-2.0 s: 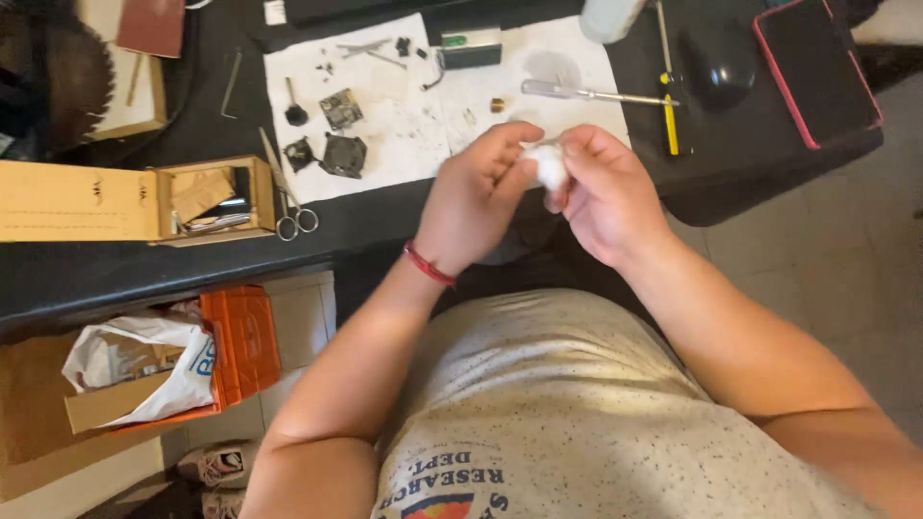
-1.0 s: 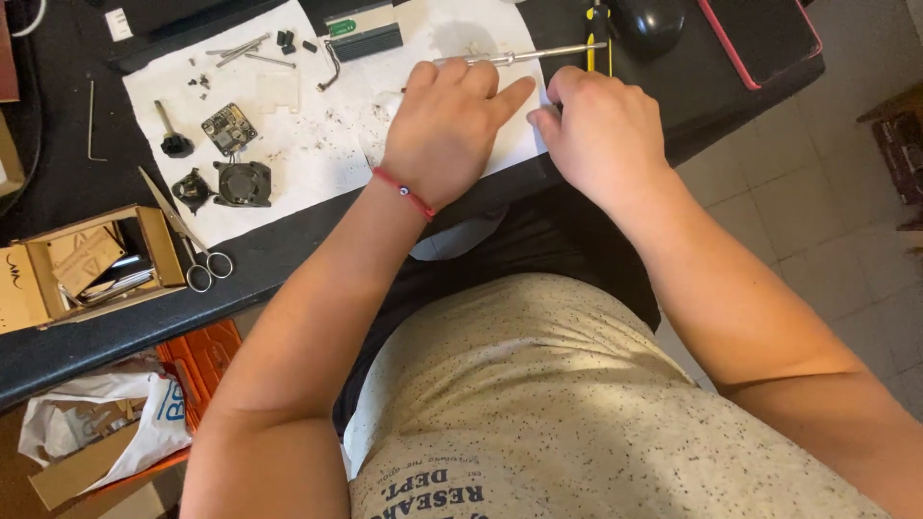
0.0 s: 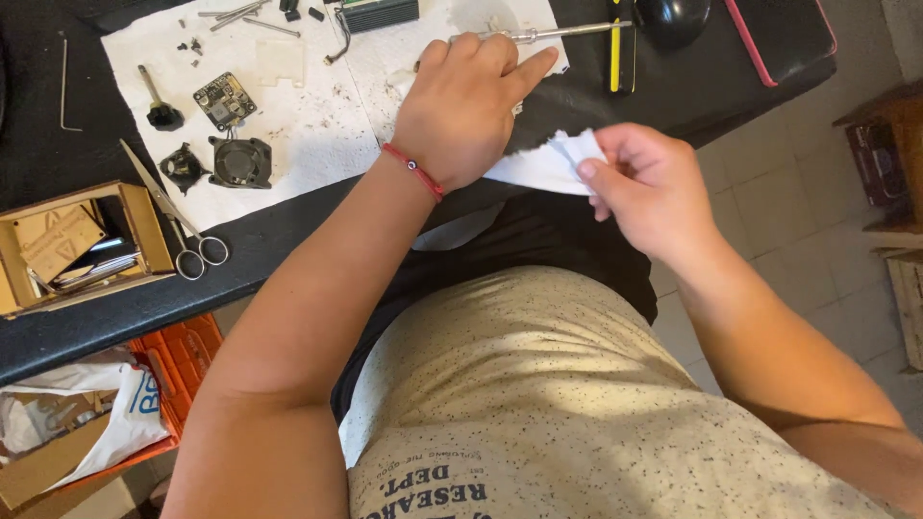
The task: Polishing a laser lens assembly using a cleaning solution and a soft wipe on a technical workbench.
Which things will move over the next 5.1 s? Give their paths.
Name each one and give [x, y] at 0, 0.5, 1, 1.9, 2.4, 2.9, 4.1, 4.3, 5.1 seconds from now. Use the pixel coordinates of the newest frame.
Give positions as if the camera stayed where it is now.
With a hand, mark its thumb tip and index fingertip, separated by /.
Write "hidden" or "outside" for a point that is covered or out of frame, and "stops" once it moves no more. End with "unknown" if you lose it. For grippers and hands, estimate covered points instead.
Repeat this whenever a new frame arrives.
torn piece of white paper towel: [555, 164] [625, 90] hidden hidden hidden hidden [362, 195] [380, 205] [367, 218]
translucent bottle with red label: outside outside outside [550, 262] [529, 149] [510, 129] [526, 120] [530, 112] [535, 80]
white bottle cap: hidden hidden outside [533, 13] [503, 142] [401, 112] [346, 202] stops
left hand: [503, 104]/[549, 55] [620, 128]/[632, 21] [295, 68]/[363, 97] [579, 329]/[503, 241] [540, 219]/[514, 115] [428, 128]/[358, 163] [376, 223]/[384, 126] [391, 212]/[406, 135] [380, 216]/[398, 142]
right hand: [585, 161]/[590, 165] [614, 115]/[609, 103] outside [563, 328]/[511, 278] [503, 224]/[515, 105] [485, 190]/[512, 104] [490, 211]/[462, 112] [495, 197]/[459, 111] [508, 151]/[442, 90]

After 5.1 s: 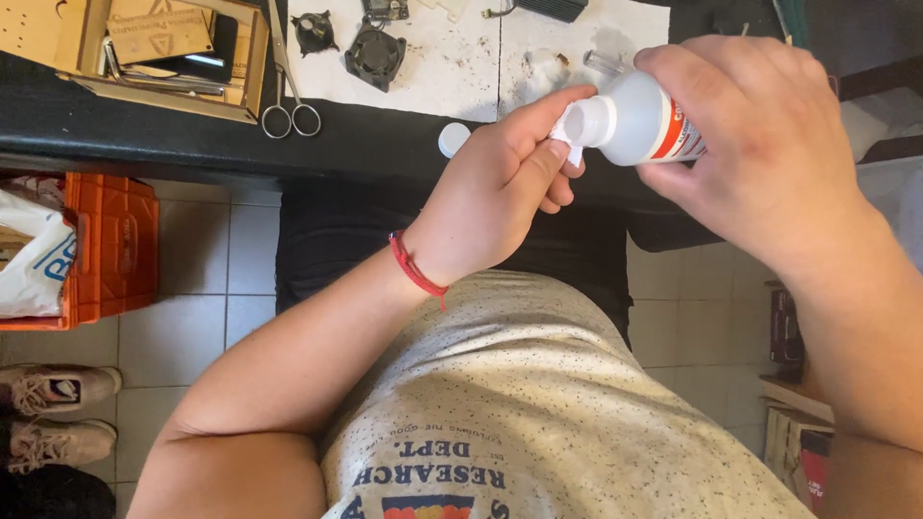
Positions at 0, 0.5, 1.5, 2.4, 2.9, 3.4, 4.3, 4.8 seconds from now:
torn piece of white paper towel: [565, 137] [561, 139] [560, 138] hidden hidden hidden [451, 59] [440, 97]
translucent bottle with red label: [645, 120] [641, 115] [639, 114] hidden hidden hidden outside outside
white bottle cap: [454, 140] [454, 140] [454, 140] [454, 140] [454, 140] [455, 139] [455, 138] [644, 37]
left hand: [558, 144]/[592, 95] [556, 144]/[590, 93] [551, 142]/[584, 96] [628, 20]/[629, 57] [559, 53]/[571, 55] [581, 105]/[595, 96] [438, 74]/[463, 60] [424, 105]/[450, 95]
right hand: [656, 149]/[650, 71] [653, 127]/[644, 64] [656, 130]/[640, 61] unknown

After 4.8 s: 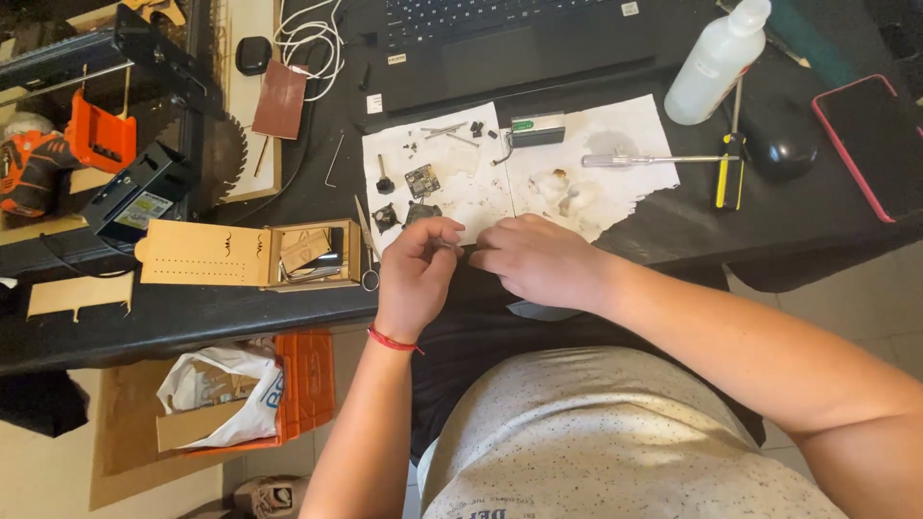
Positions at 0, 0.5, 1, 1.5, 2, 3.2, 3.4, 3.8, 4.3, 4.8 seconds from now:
torn piece of white paper towel: [451, 242] [515, 239] stops
white bottle cap: [601, 146] outside [748, 8] stops
left hand: [443, 250]/[457, 239] [495, 249]/[510, 247] [503, 251]/[513, 251] stops
right hand: [499, 269]/[483, 266] outside [743, 26]/outside [746, 24]/outside [715, 33]/outside [711, 41]/outside [712, 41]/outside [709, 42]/outside [727, 40]/outside [751, 12]/[740, 4]

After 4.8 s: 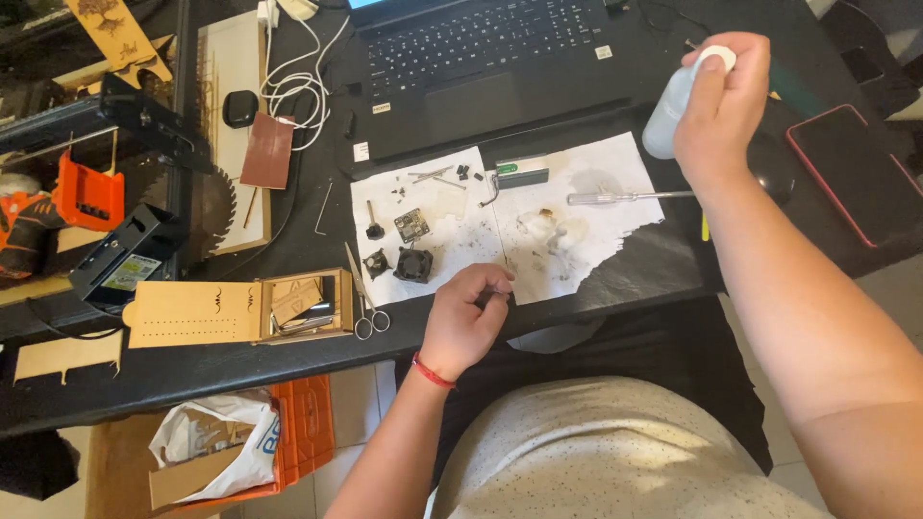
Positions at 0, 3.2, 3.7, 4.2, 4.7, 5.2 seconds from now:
torn piece of white paper towel: [508, 287] hidden [509, 289] [506, 271] [556, 273] [561, 257]
translucent bottle with red label: [672, 112] [788, 43] stops
left hand: [496, 297]/[507, 298] [499, 297]/[515, 285] [501, 294]/[517, 282] [498, 277]/[515, 267] [563, 276]/[576, 266] [543, 269]/[550, 257]

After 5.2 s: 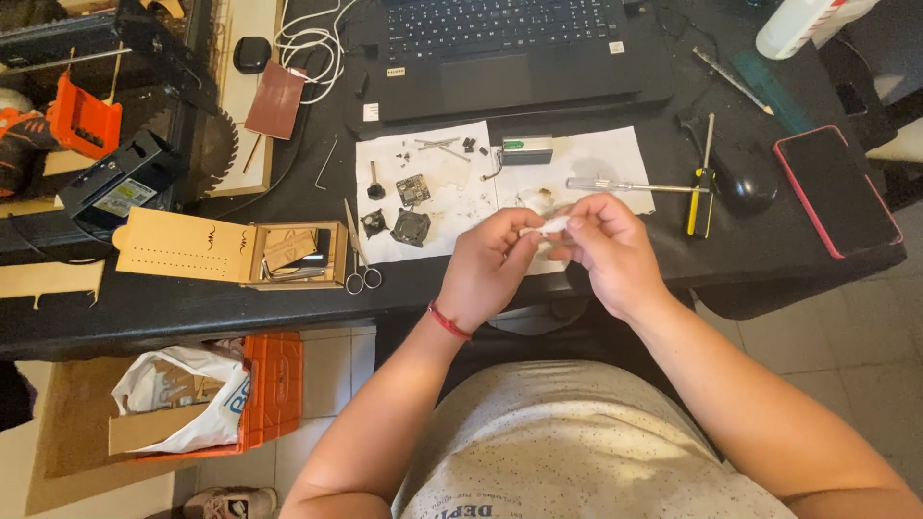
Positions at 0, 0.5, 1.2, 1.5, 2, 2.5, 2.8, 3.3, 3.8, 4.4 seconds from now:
torn piece of white paper towel: [551, 226] [553, 236] [553, 227] [559, 228] [558, 225] [557, 233] [566, 233] [568, 235] [557, 231] [573, 242]
left hand: [533, 235]/[541, 225] [534, 241]/[544, 225] [537, 236]/[559, 205] [556, 232]/[566, 225] [543, 226]/[550, 231] [556, 233]/[562, 228] [552, 227]/[540, 238] [560, 234]/[566, 222] [561, 226]/[574, 220] [570, 249]/[578, 227]
right hand: [570, 218]/[570, 218] [562, 234]/[563, 222] [579, 227]/[581, 222] [582, 224]/[588, 220] [582, 223]/[583, 203] [564, 245]/[558, 243] [571, 235]/[562, 242] [584, 229]/[584, 222] [564, 244]/[569, 225] [585, 228]/[579, 219]

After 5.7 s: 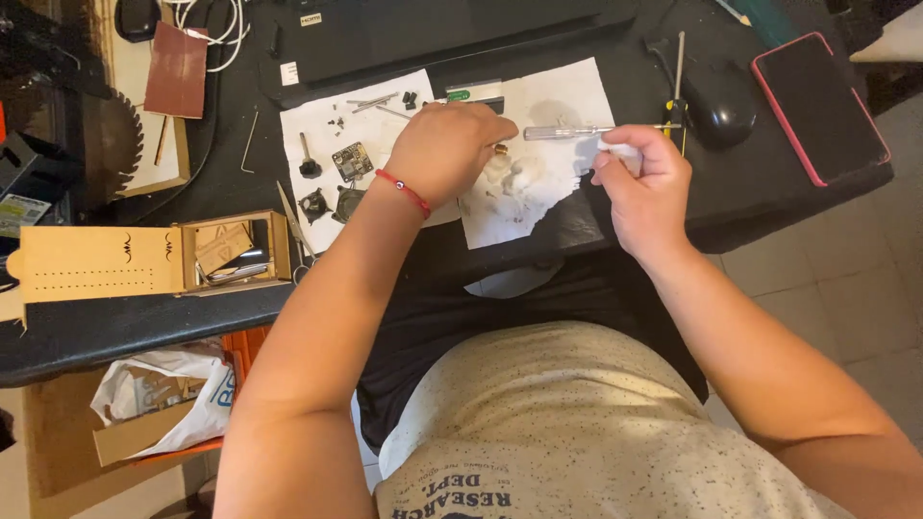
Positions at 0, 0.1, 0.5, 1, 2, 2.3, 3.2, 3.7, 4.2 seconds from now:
torn piece of white paper towel: [622, 153] [619, 153] [622, 155] [606, 164] [585, 167] [583, 144] [564, 136] [562, 127] [568, 135]
small brass lens assembly: [500, 147] [500, 147] [497, 136] [547, 79] [513, 108] [518, 119] [520, 125] [533, 131] [542, 129]
left hand: [483, 146]/[504, 142] [485, 150]/[507, 146] [485, 144]/[497, 143] [547, 100]/[552, 76] [521, 122]/[520, 103] [525, 128]/[534, 114] [522, 131]/[533, 132] [533, 140]/[541, 131] [547, 140]/[556, 130]
right hand: [603, 157]/[605, 139] [605, 158]/[606, 140] [610, 153]/[606, 143] [596, 158]/[593, 150] [578, 167]/[578, 158] [578, 148]/[581, 146] [550, 134]/[556, 130] [557, 139]/[567, 131] [572, 139]/[568, 141]

